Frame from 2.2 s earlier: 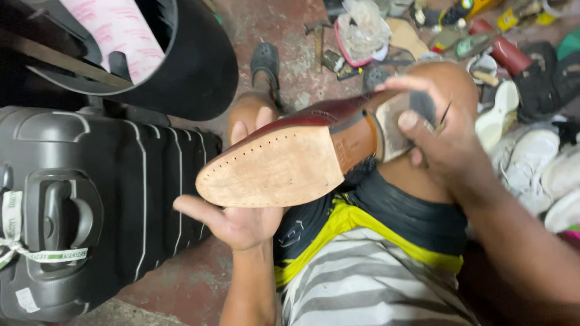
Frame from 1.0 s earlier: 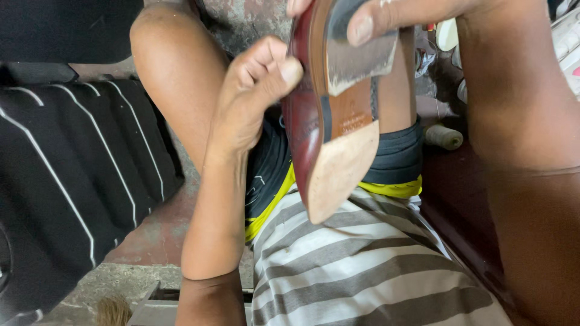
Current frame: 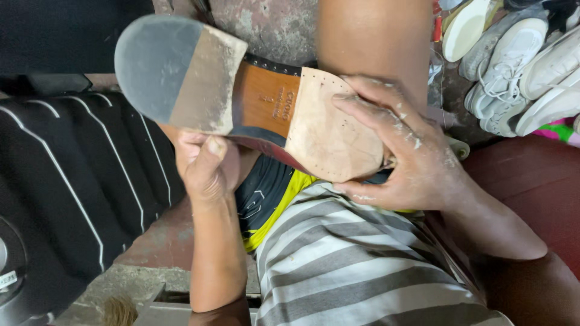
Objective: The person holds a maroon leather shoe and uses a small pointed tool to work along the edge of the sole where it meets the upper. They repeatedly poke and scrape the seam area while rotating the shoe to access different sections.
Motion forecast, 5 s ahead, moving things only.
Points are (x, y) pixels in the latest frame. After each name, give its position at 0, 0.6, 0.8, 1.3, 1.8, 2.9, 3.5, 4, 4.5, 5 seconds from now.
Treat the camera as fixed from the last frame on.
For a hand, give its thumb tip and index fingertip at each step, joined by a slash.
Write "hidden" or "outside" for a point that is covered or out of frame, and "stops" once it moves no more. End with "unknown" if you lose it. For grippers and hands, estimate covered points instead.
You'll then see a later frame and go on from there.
maroon leather shoe: (256, 104) (256, 114) (262, 113) (245, 129) (259, 150) (247, 154) (246, 150) (242, 155) (243, 149) (249, 133)
small wooden-handled awl: (388, 163) (401, 149) (398, 149) (438, 128) (365, 177) (364, 192) (339, 191) (333, 194) (333, 191) (341, 178)
left hand: (214, 143)/(206, 98) (223, 167)/(213, 117) (256, 152)/(230, 104) (249, 172)/(227, 130) (270, 186)/(256, 152) (268, 199)/(242, 145) (267, 196)/(242, 143) (264, 197)/(238, 142) (267, 194)/(244, 144) (272, 210)/(266, 153)
right hand: (342, 187)/(337, 102) (360, 191)/(335, 103) (358, 187)/(335, 104) (377, 176)/(376, 83) (328, 200)/(326, 127) (346, 201)/(325, 184) (342, 202)/(327, 183) (343, 208)/(326, 186) (341, 208)/(323, 184) (357, 194)/(344, 174)

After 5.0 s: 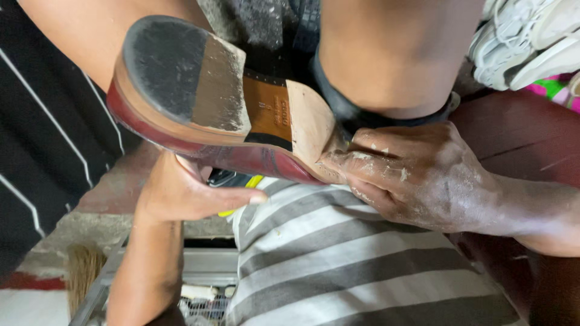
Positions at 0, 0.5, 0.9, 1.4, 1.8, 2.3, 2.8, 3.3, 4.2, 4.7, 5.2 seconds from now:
maroon leather shoe: (227, 107) (234, 102) (230, 104) (224, 99) (228, 94) (223, 105) (221, 107) (221, 108) (222, 107) stops
small wooden-handled awl: (340, 167) (352, 171) (349, 172) (339, 174) (342, 164) (336, 177) (338, 169) (349, 180) (356, 175) (332, 176) (342, 178)
left hand: (257, 202)/(249, 133) (284, 183)/(273, 137) (293, 181)/(278, 146) (295, 176)/(282, 143) (292, 176)/(281, 143) (290, 179)/(284, 156) (283, 188)/(282, 156) (283, 183)/(280, 161) (285, 181)/(283, 169) (287, 183)/(286, 165) (289, 182)/(286, 161)
right hand: (357, 185)/(344, 163) (374, 178)/(339, 155) (363, 179)/(337, 159) (345, 179)/(323, 156) (357, 168)/(339, 152) (342, 185)/(327, 171) (370, 181)/(334, 159) (347, 183)/(330, 171) (337, 185)/(328, 176) (339, 193)/(326, 176) (332, 191)/(316, 171)

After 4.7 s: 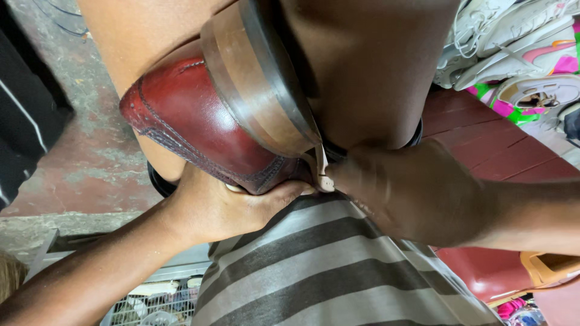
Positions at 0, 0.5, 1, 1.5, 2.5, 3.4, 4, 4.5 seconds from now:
maroon leather shoe: (228, 104) (230, 104) (225, 101) (218, 103) (240, 98) (220, 147) (220, 144) (225, 144)
small wooden-handled awl: (340, 178) (355, 180) (346, 178) (350, 174) (358, 165) (371, 184) (365, 186) (366, 189)
left hand: (304, 190)/(302, 171) (307, 188)/(304, 167) (303, 184)/(299, 170) (300, 192)/(294, 156) (298, 189)/(301, 161) (257, 204)/(235, 135) (259, 203)/(224, 121) (265, 202)/(227, 120)
right hand: (349, 195)/(334, 179) (345, 194)/(326, 174) (342, 194)/(328, 173) (372, 182)/(346, 159) (372, 171)/(363, 147) (362, 192)/(342, 177) (359, 194)/(343, 178) (360, 197)/(347, 178)

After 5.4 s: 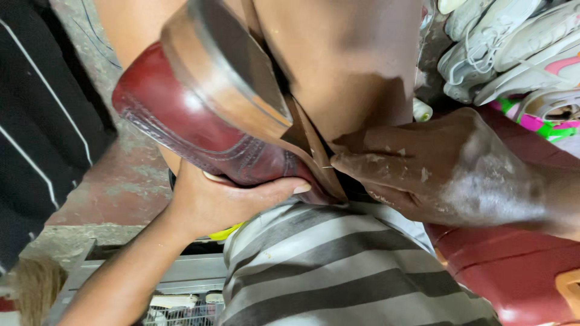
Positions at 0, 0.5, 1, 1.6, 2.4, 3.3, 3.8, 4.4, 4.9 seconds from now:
small wooden-handled awl: (349, 174) (342, 176) (344, 173) (349, 184) (356, 175) (338, 192) (337, 180) (342, 172) (443, 85)
left hand: (297, 190)/(280, 145) (298, 186)/(288, 165) (295, 182)/(287, 168) (295, 183)/(293, 168) (295, 181)/(295, 173) (299, 187)/(294, 178) (296, 194)/(289, 165) (294, 189)/(290, 159) (275, 191)/(268, 164)
right hand: (373, 183)/(343, 160) (357, 189)/(329, 171) (349, 190)/(320, 168) (343, 191)/(332, 173) (333, 186)/(326, 175) (326, 191)/(325, 181) (351, 193)/(332, 171) (349, 185)/(352, 157) (408, 130)/(434, 76)

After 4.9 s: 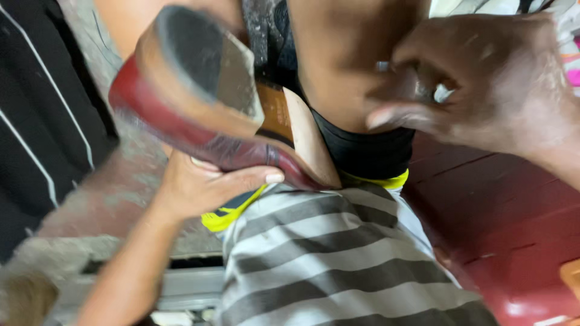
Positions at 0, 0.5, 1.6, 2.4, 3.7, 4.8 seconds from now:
maroon leather shoe: (222, 109) (221, 144) (225, 143) (223, 144) (218, 103) (212, 110)
small wooden-handled awl: (412, 77) (342, 185) (333, 179) (330, 180) (344, 143) (345, 146)
left hand: (268, 183)/(261, 159) (257, 202)/(238, 141) (263, 200)/(230, 131) (262, 196)/(231, 135) (274, 182)/(262, 139) (273, 177)/(265, 152)
right hand: (386, 119)/(404, 70) (348, 193)/(330, 172) (342, 193)/(322, 169) (341, 195)/(321, 168) (349, 150)/(319, 129) (331, 163)/(317, 154)

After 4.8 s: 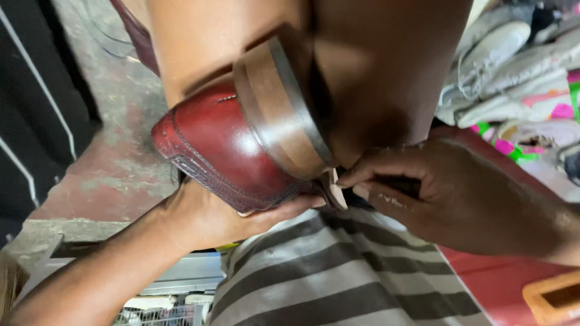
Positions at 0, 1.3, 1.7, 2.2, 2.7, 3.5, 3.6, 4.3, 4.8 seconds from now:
maroon leather shoe: (249, 131) (262, 136) (265, 134) (271, 134) (268, 136) (254, 123) (247, 116) (237, 134) (231, 141)
small wooden-handled awl: (381, 185) (350, 194) (366, 183) (366, 183) (351, 200) hidden hidden (425, 111) (385, 161)
left hand: (308, 212)/(303, 185) (304, 215)/(304, 190) (305, 212)/(306, 191) (308, 218)/(307, 196) (296, 222)/(305, 198) (300, 216)/(291, 167) (298, 208)/(290, 161) (288, 208)/(281, 164) (252, 220)/(244, 180)
right hand: (364, 200)/(347, 186) (342, 196)/(339, 188) (349, 194)/(341, 193) (344, 196)/(340, 189) (340, 201)/(339, 194) (366, 197)/(349, 173) (378, 195)/(357, 166) (374, 154)/(425, 107) (361, 183)/(355, 136)

